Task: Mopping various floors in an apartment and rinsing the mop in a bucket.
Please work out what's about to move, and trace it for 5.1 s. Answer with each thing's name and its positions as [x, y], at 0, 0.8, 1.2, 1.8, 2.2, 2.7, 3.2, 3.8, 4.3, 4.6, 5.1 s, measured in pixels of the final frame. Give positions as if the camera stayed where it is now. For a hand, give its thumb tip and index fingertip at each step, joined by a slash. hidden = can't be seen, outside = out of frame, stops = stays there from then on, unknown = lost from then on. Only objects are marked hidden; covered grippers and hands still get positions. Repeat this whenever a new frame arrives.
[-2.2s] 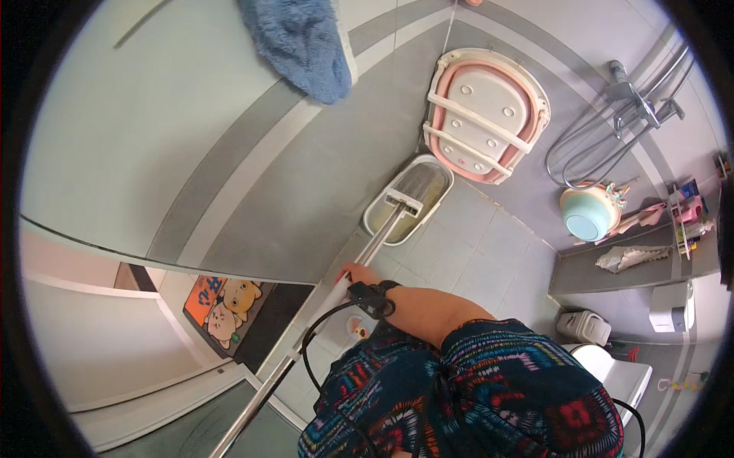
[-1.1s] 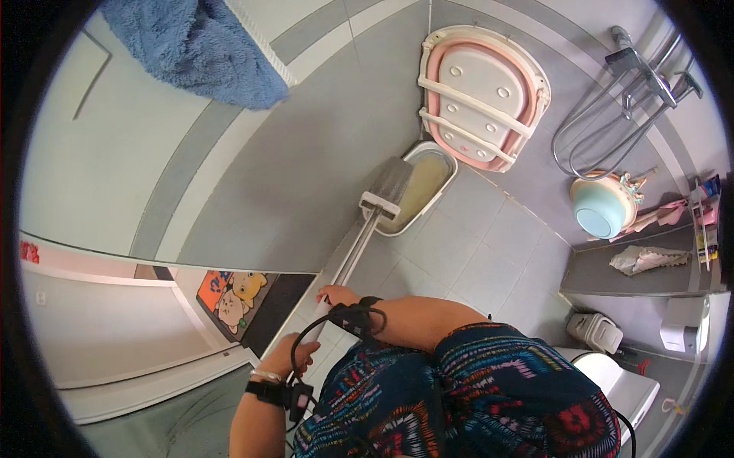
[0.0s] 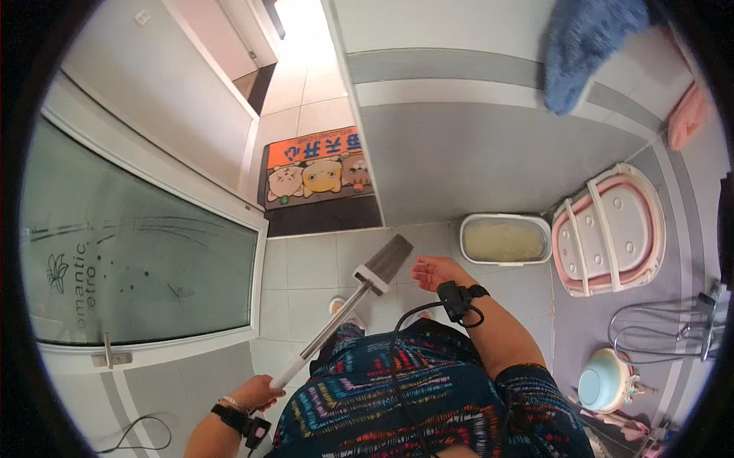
flat mop with white and silver handle: [334, 323] [236, 202] [252, 140] [262, 105] [283, 73] [342, 38] [398, 24] [462, 21] [505, 26] [529, 40] [563, 51]
left hand: [284, 391]/[276, 393] [212, 296]/[210, 298] [217, 210]/[215, 216] [221, 146]/[220, 156] [255, 90]/[253, 100] [311, 44]/[306, 53] [359, 20]/[355, 27] [427, 7]/[422, 12] [471, 10]/[465, 14] [491, 18]/[487, 21] [540, 33]/[535, 35]
right hand: [424, 254]/[419, 258] [320, 155]/[317, 157] [306, 110]/[305, 111] [356, 66]/[357, 65] [394, 58]/[394, 58] [416, 38]/[416, 37] [467, 49]/[467, 50] [518, 50]/[519, 50] [566, 75]/[568, 75] [583, 95]/[586, 95] [609, 84]/[611, 86]

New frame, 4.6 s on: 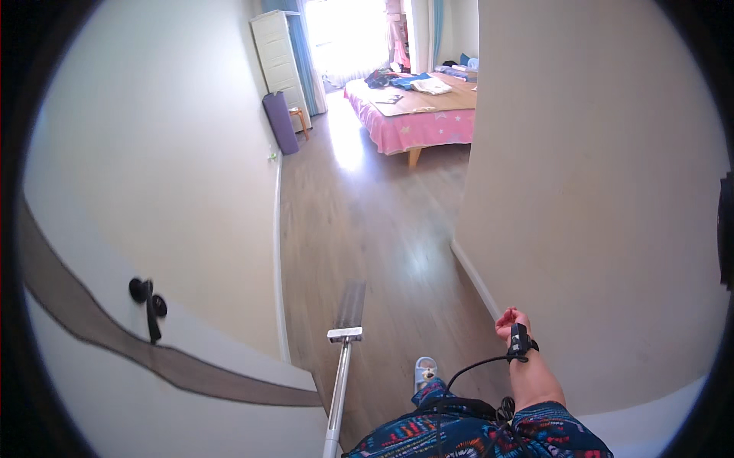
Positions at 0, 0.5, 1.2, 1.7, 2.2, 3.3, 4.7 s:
flat mop with white and silver handle: [342, 374] [333, 289] [318, 213] [313, 175] [310, 136] [311, 107] [317, 81]
left hand: outside [323, 348]/[322, 356] [300, 251]/[300, 260] [306, 187]/[305, 193] [294, 150]/[292, 152] [299, 113]/[299, 115] [298, 76]/[296, 75]
right hand: [511, 306]/[514, 302] [414, 214]/[416, 211] [397, 175]/[399, 173] [331, 80]/[329, 81] [320, 59]/[315, 58] [369, 105]/[370, 106] [311, 83]/[311, 84]

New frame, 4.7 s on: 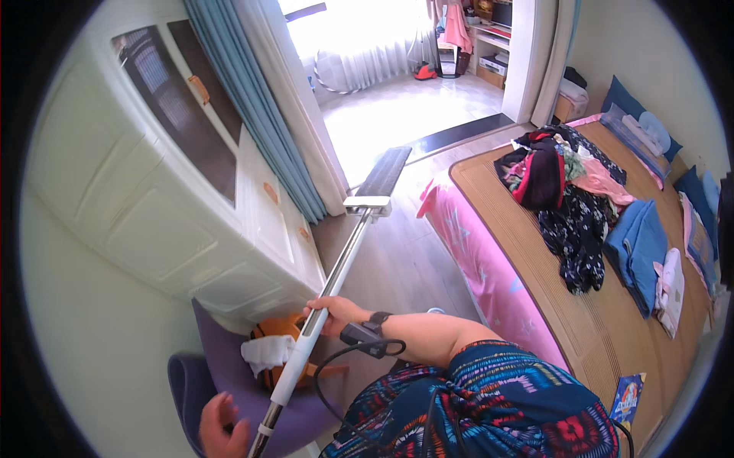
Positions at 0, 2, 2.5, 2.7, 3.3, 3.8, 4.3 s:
flat mop with white and silver handle: [341, 269] [395, 74] [404, 59] [422, 57] [454, 52] [450, 57] [422, 46]
left hand: [247, 421]/[227, 399] [364, 46]/[359, 48] [365, 28]/[360, 31] [394, 27]/[390, 29] [435, 32]/[432, 30] [431, 33]/[426, 33] [386, 11]/[381, 14]
right hand: [313, 302]/[316, 300] [403, 96]/[398, 98] [411, 84]/[410, 84] [431, 81]/[429, 82] [461, 70]/[460, 71] [457, 79]/[456, 80] [423, 70]/[423, 71]

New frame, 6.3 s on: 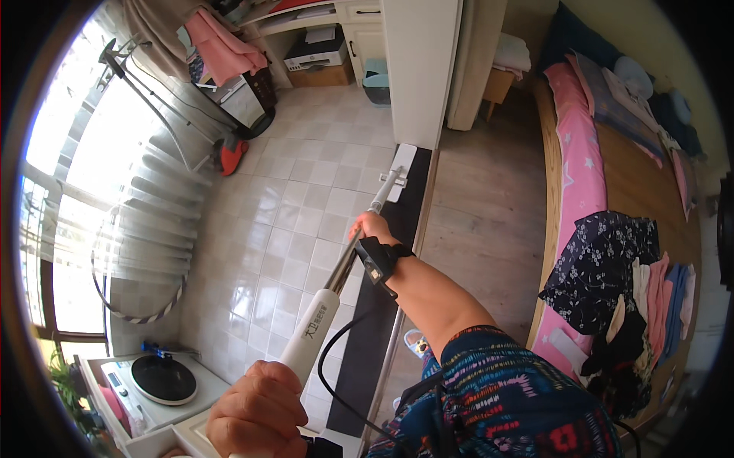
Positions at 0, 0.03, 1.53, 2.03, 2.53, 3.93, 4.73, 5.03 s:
flat mop with white and silver handle: [353, 244] [354, 245] outside outside outside outside outside outside
left hand: [321, 435]/[287, 439] [322, 434]/[288, 440] outside unknown
right hand: [359, 213]/[362, 220] [359, 213]/[362, 221] [335, 435]/[339, 437] outside outside outside outside outside

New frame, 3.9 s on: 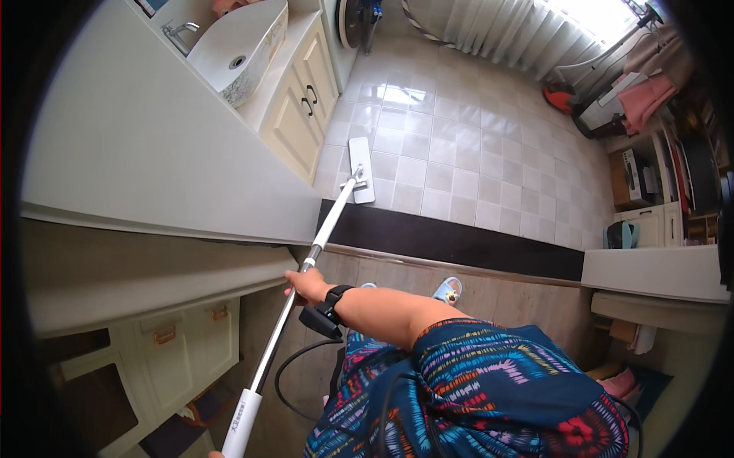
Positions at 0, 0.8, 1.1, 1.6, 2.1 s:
flat mop with white and silver handle: [307, 266] [353, 263] [310, 264] [285, 259] [332, 238]
left hand: outside [204, 437]/[193, 438] outside outside outside
right hand: [287, 270]/[292, 276] [334, 261]/[335, 272] [296, 267]/[301, 277] [267, 261]/[269, 270] [324, 226]/[322, 232]

